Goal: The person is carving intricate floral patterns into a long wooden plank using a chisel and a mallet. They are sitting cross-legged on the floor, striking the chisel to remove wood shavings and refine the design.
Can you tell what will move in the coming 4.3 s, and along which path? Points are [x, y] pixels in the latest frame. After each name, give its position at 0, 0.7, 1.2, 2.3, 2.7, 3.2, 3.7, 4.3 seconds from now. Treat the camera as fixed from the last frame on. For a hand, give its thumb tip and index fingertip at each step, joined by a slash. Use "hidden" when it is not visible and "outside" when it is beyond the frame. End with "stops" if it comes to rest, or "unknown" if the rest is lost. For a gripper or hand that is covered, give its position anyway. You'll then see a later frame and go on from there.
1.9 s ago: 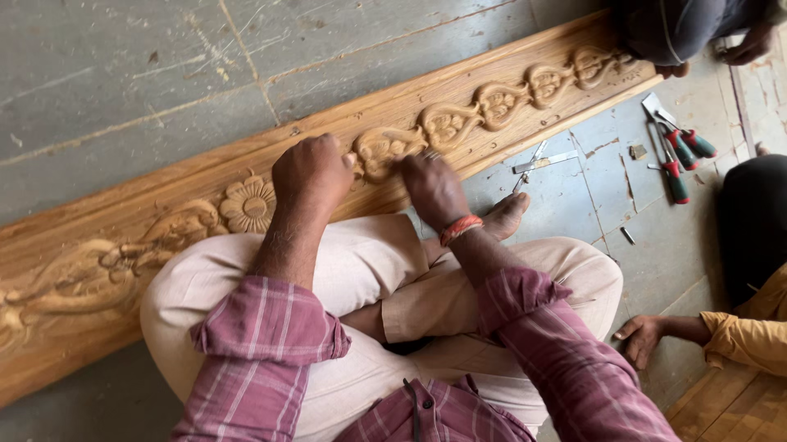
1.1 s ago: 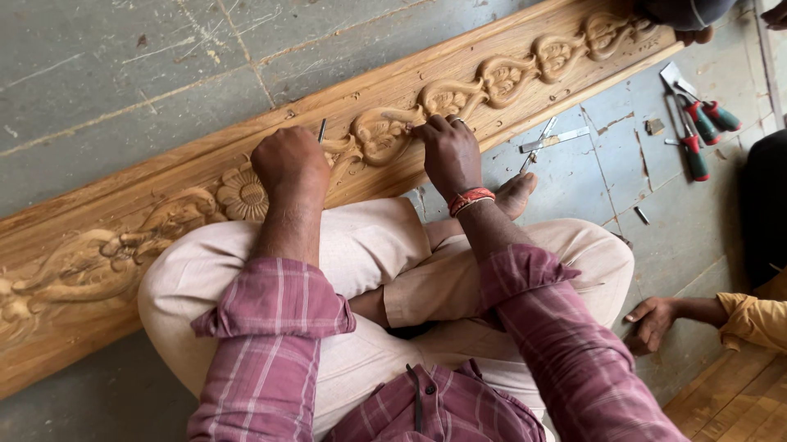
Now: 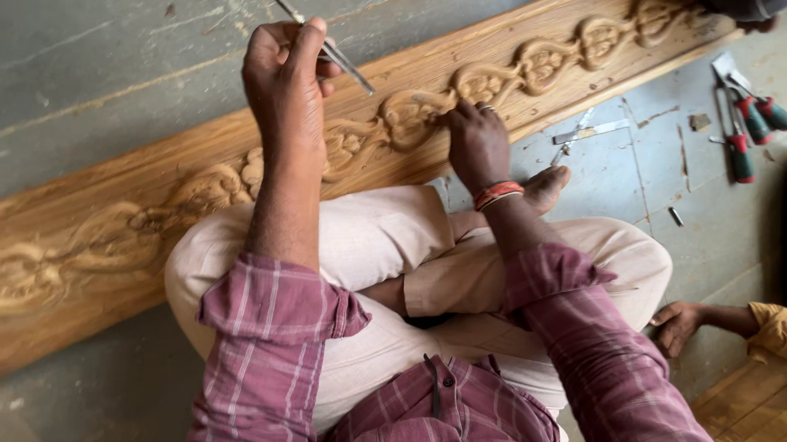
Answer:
thin steel carving chisel: [322, 44] [264, 35] [290, 39] [282, 33] [288, 37] [292, 36] stops
small folded brown sandpaper: [440, 120] hidden hidden [376, 107] hidden hidden hidden hidden
left hand: [316, 25]/[311, 38] [246, 15]/[256, 30] [267, 17]/[272, 32] [269, 10]/[273, 29] [270, 15]/[274, 34] [268, 9]/[275, 31] [272, 11]/[276, 32] [279, 16]/[280, 29]
right hand: [450, 131]/[436, 127] [441, 135]/[424, 138] [449, 103]/[436, 97] [386, 99]/[378, 102] [382, 105]/[369, 109] [375, 113]/[366, 114] [385, 107]/[384, 110] [423, 116]/[414, 106]

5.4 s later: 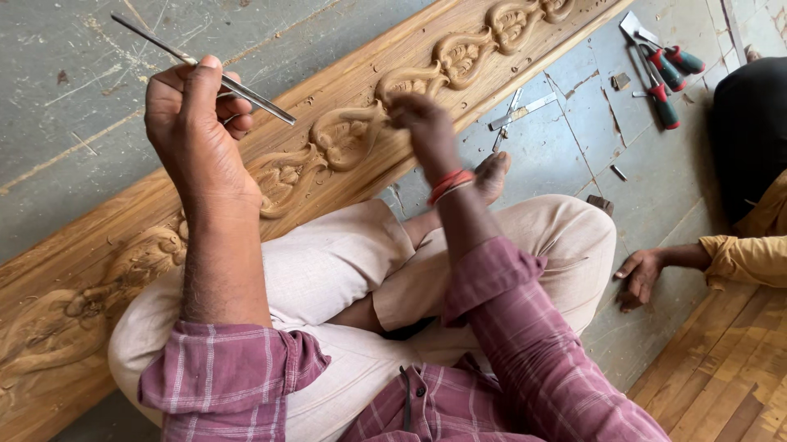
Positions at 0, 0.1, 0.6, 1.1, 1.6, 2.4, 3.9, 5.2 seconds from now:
thin steel carving chisel: [203, 70] [208, 69] [221, 74] [225, 73] [324, 148] [339, 179] [346, 170] [346, 159]
small folded brown sandpaper: hidden hidden [433, 53] [399, 78] [368, 99] hidden hidden hidden
left hand: [206, 61]/[204, 71] [209, 60]/[208, 70] [229, 68]/[224, 78] [228, 65]/[225, 78] [318, 156]/[310, 158] [316, 171]/[317, 177] [339, 171]/[330, 171] [342, 169]/[332, 172]
right hand: [397, 107]/[388, 93] [436, 87]/[431, 70] [437, 57]/[429, 56] [400, 82]/[397, 87] [392, 86]/[378, 92] [403, 71]/[391, 65] [431, 100]/[430, 101] [433, 87]/[433, 86]

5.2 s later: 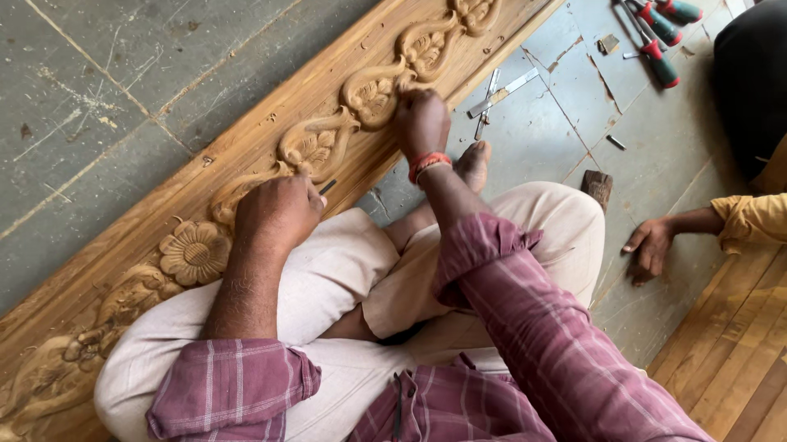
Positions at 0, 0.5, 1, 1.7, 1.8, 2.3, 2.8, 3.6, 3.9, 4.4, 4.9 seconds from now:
thin steel carving chisel: [323, 189] [325, 194] [326, 193] [322, 178] stops
small folded brown sandpaper: hidden [398, 89] [396, 69] [393, 43] [392, 43] [389, 44] [385, 45] [383, 48] hidden hidden hidden
right hand: [401, 101]/[401, 99] [399, 83]/[407, 79] [409, 86]/[408, 89] [400, 43]/[392, 42] [409, 36]/[398, 35] [405, 42]/[394, 41] [398, 33]/[390, 35] [403, 33]/[394, 41] [395, 38]/[389, 43] [404, 20]/[390, 31] [427, 22]/[417, 24]

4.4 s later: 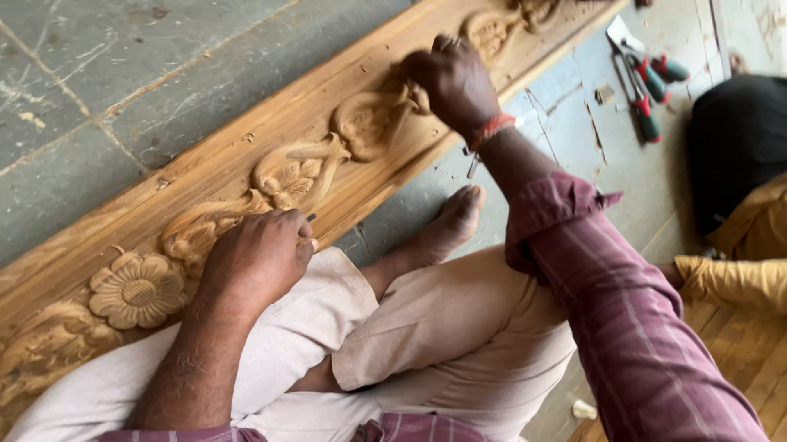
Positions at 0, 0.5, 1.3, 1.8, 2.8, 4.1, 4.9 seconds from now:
left hand: [307, 247]/[298, 241] [303, 248]/[295, 242] [308, 249]/[300, 242] [313, 246]/[304, 239] [302, 241]/[294, 233] [301, 238]/[290, 229] [297, 235]/[289, 230]
right hand: [421, 53]/[403, 62] [443, 56]/[431, 56] [439, 65]/[430, 70] [487, 82]/[457, 74] [469, 82]/[458, 79] [465, 88]/[454, 80] [460, 108]/[446, 101]

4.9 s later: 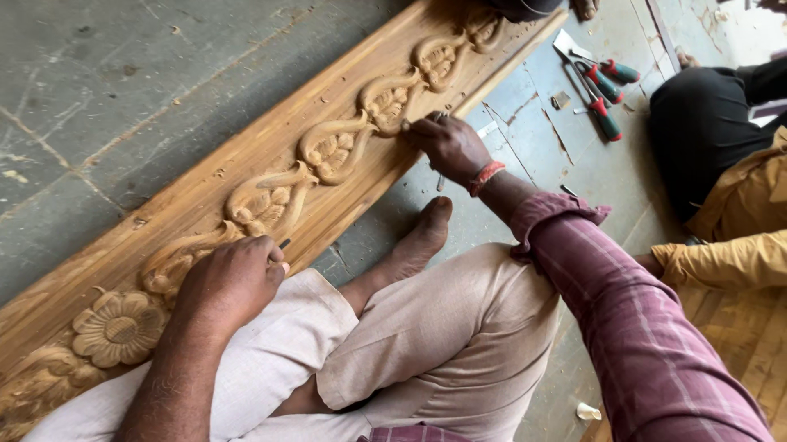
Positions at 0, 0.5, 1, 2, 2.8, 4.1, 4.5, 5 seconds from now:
thin steel carving chisel: [282, 246] [283, 245] [279, 238] [286, 237] hidden [137, 364] [193, 295] [187, 291]
flat dark wooden mallet: hidden hidden [620, 343] [620, 343] [620, 343] [620, 343] [566, 274] [547, 187]
small folded brown sandpaper: [407, 128] hidden hidden hidden hidden [382, 215] stops
left hand: [279, 271]/[273, 268] [281, 270]/[273, 265] [278, 253]/[270, 253] [285, 257]/[277, 253] [269, 261]/[268, 260] [159, 347]/[136, 346] [208, 281]/[188, 284] [200, 277]/[185, 282]
right hand: [421, 132]/[407, 128] [424, 105]/[415, 101] [414, 125]/[412, 125] [440, 105]/[432, 102] [357, 189]/[347, 180] [573, 215]/[570, 181] [531, 305]/[565, 283] [525, 210]/[534, 197]

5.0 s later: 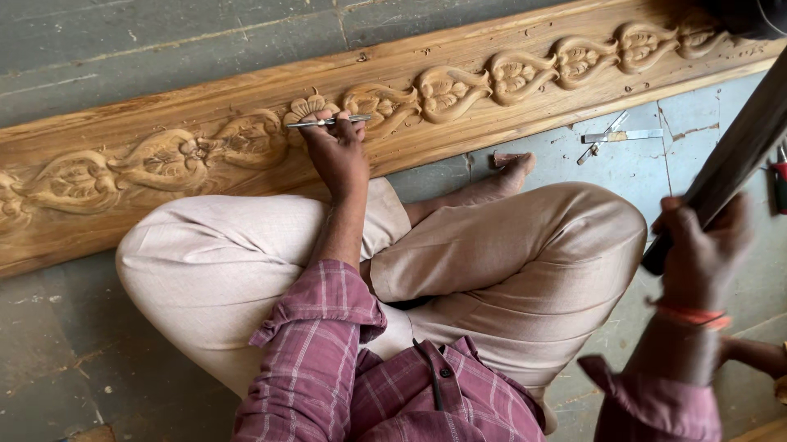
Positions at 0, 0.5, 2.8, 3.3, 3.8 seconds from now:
thin steel carving chisel: [328, 122] hidden [354, 112] [363, 118] [368, 118]
flat dark wooden mallet: [730, 162] [345, 122] hidden [422, 88] [422, 87]
left hand: [343, 116]/[330, 114] [349, 132]/[339, 127] [354, 111]/[344, 99] [361, 108]/[356, 100] [369, 112]/[364, 102]
right hand: [670, 205]/[690, 199] [411, 151]/[383, 85] unknown

